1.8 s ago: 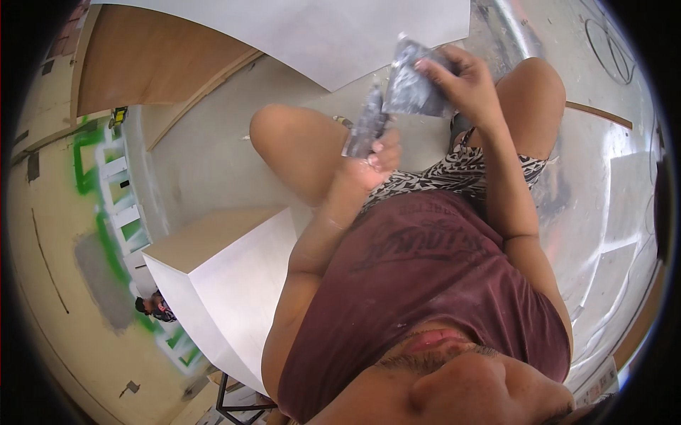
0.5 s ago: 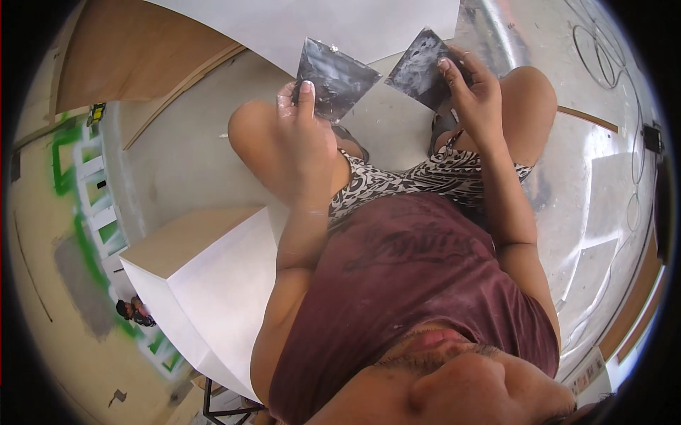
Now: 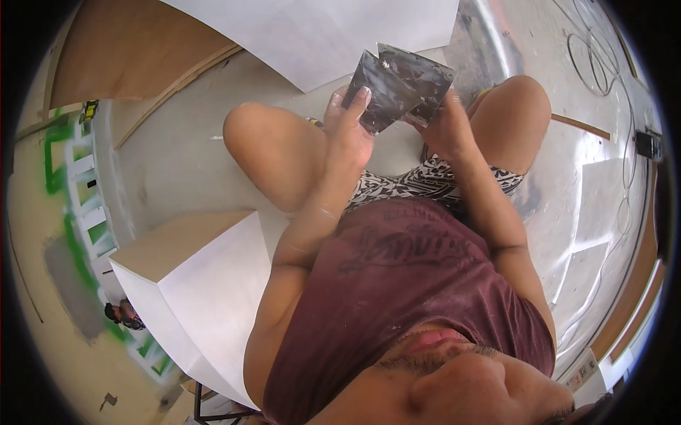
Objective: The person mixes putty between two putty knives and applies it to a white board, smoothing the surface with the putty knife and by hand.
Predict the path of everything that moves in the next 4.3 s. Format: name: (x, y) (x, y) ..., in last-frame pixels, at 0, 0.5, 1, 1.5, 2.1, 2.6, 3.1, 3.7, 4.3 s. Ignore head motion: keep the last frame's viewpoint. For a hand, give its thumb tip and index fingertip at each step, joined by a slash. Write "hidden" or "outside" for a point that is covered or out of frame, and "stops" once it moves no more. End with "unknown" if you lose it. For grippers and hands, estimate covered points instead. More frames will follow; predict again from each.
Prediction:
metal putty knife blade: (378, 93) (364, 86) (367, 86) (357, 91) (353, 92) (400, 141) (347, 74) (320, 86) (329, 106)
metal putty knife blade: (424, 79) (422, 83) (414, 89) (407, 104) (406, 107) (445, 98) (544, 210) (511, 103) hidden
left hand: (366, 89)/(362, 81) (351, 85)/(340, 77) (356, 85)/(345, 75) (342, 97)/(339, 86) (328, 94)/(325, 82) (370, 125)/(369, 109) (321, 75)/(313, 61) (304, 87)/(295, 77) (307, 109)/(301, 98)
right hand: (430, 82)/(402, 71) (411, 90)/(402, 67) (403, 96)/(404, 100) (404, 101)/(414, 94) (415, 99)/(412, 78) (464, 82)/(461, 82) (535, 204)/(539, 202) (521, 111)/(520, 108) (502, 125)/(501, 124)

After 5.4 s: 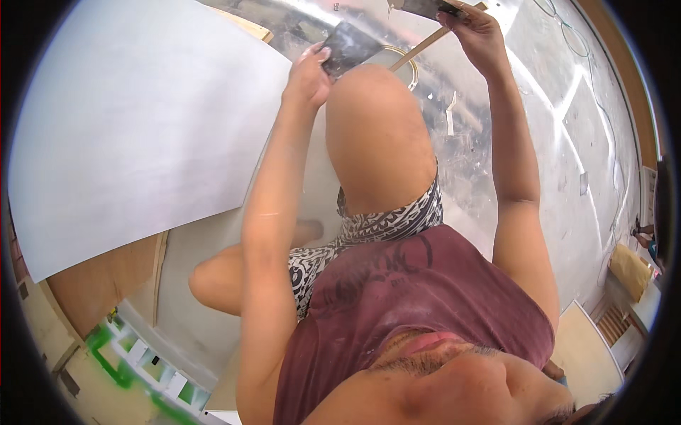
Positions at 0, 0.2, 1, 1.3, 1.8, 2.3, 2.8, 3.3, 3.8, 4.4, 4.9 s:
metal putty knife blade: (348, 48) (358, 18) (257, 28) (203, 81) (162, 153) (155, 202) (180, 222) (192, 238) (189, 258) (151, 315) (142, 297)
metal putty knife blade: (424, 6) outside outside outside (161, 99) (191, 141) (192, 185) (181, 141) (196, 227) (226, 153) (275, 167)
left hand: (326, 49)/(328, 40) (336, 22)/(342, 13) (223, 49)/(217, 30) (189, 105)/(180, 88) (153, 179)/(139, 159) (151, 225)/(133, 211) (180, 241)/(168, 225) (190, 258)/(175, 244) (190, 274)/(179, 260) (149, 331)/(142, 323) (142, 322)/(141, 313)
right hand: (439, 19)/(431, 8) (421, 11)/outside outside outside (191, 110)/(171, 92) (196, 147)/(175, 128) (170, 184)/(171, 188) (182, 136)/(186, 112) (199, 232)/(185, 203) (232, 142)/(223, 140) (278, 166)/(279, 160)

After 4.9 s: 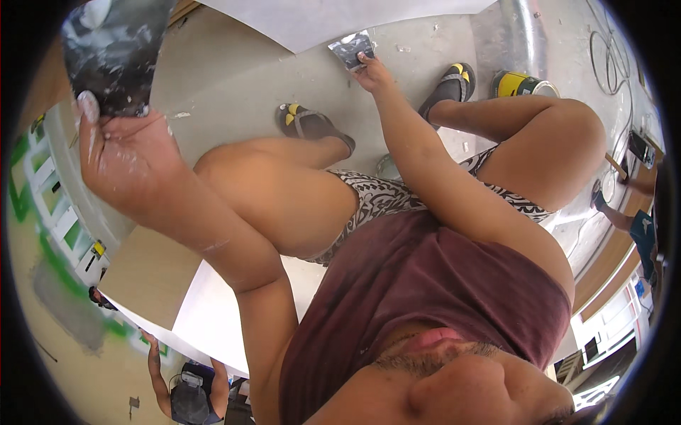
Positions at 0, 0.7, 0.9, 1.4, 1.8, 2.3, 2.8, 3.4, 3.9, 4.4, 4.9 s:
metal putty knife blade: (115, 51) (124, 70) (138, 64) (131, 67) (130, 68) (117, 113) (119, 101) (120, 102) (139, 92) (138, 112) (115, 148)
metal putty knife blade: (352, 50) (344, 50) (345, 41) outside (338, 18) (360, 52) (337, 53) (329, 48) outside (298, 31) (323, 54)
left hand: (76, 108)/(86, 87) (117, 109)/(95, 110) (93, 111)/(98, 94) (101, 102)/(98, 83) (94, 97)/(88, 80) (93, 117)/(82, 101) (96, 140)/(88, 137) (89, 150)/(94, 134) (103, 110)/(99, 92) (104, 127)/(96, 113) (111, 166)/(99, 159)
right hand: (357, 53)/(360, 49) (348, 52)/(350, 47) (342, 39)/(343, 31) outside unknown

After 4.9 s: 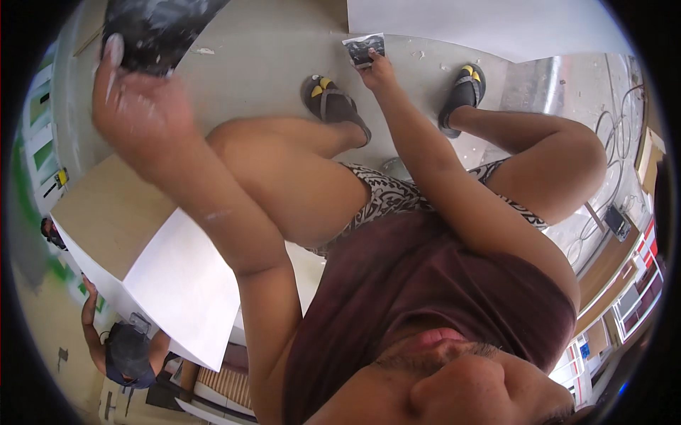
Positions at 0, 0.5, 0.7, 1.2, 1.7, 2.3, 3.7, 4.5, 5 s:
metal putty knife blade: (158, 29) (159, 21) (159, 21) (149, 33) (172, 12) (178, 33) outside outside outside
metal putty knife blade: (364, 49) (359, 51) (357, 51) (355, 46) (359, 39) hidden (388, 15) hidden outside
left hand: (143, 45)/(132, 33) (114, 45)/(116, 42) (113, 49)/(114, 44) (128, 66)/(121, 60) (137, 38)/(130, 34) (133, 25)/(138, 11) outside outside outside
right hand: (369, 48)/(366, 44) (364, 50)/(362, 45) (363, 48)/(361, 43) (360, 45)/(363, 40) (364, 33)/(368, 29) unknown

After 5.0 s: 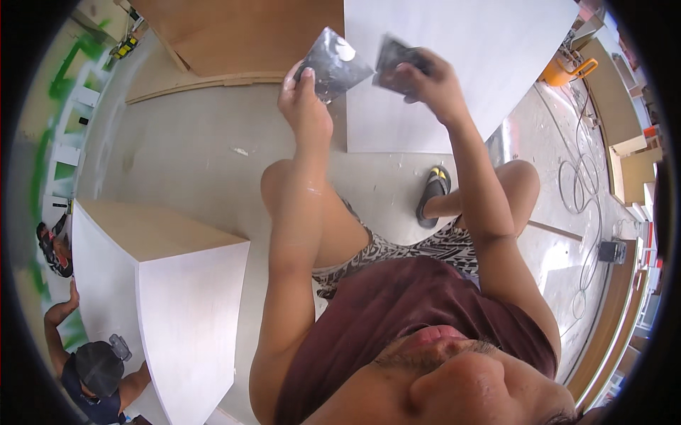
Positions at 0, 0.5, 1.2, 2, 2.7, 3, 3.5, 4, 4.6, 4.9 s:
metal putty knife blade: (333, 65) (361, 78) (343, 69) (339, 71) (339, 71) (338, 71) (338, 70) (321, 75) (328, 69) (331, 66)
metal putty knife blade: (400, 65) (401, 54) hidden hidden hidden hidden hidden (364, 20) hidden hidden
left hand: (311, 68)/(311, 58) (346, 74)/(349, 63) (313, 64)/(318, 54) (307, 67)/(312, 57) (308, 67)/(313, 57) (305, 66)/(311, 57) (303, 67)/(311, 58) (290, 70)/(297, 61) (294, 67)/(301, 58) (296, 64)/(304, 54)
right hand: (400, 66)/(397, 57) (395, 48)/(393, 43) outside outside outside outside outside (380, 23)/(359, 4) outside outside

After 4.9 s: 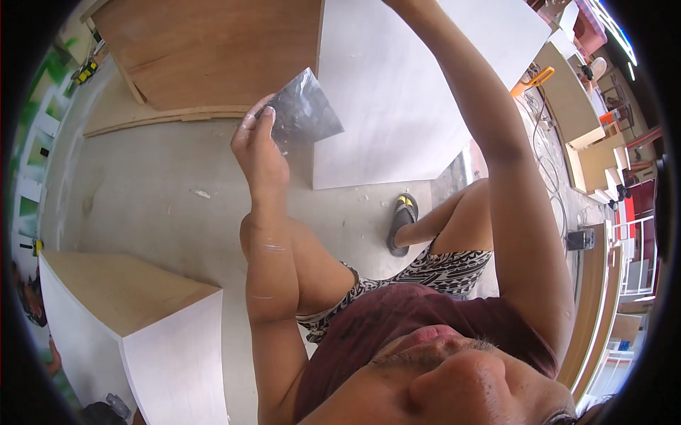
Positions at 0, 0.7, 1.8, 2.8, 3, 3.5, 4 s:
metal putty knife blade: (303, 109) (299, 114) (294, 120) (300, 119) (305, 117) (305, 117) (297, 118)
right hand: outside outside outside (452, 12)/outside outside (349, 98)/(335, 78) (431, 52)/(431, 36)

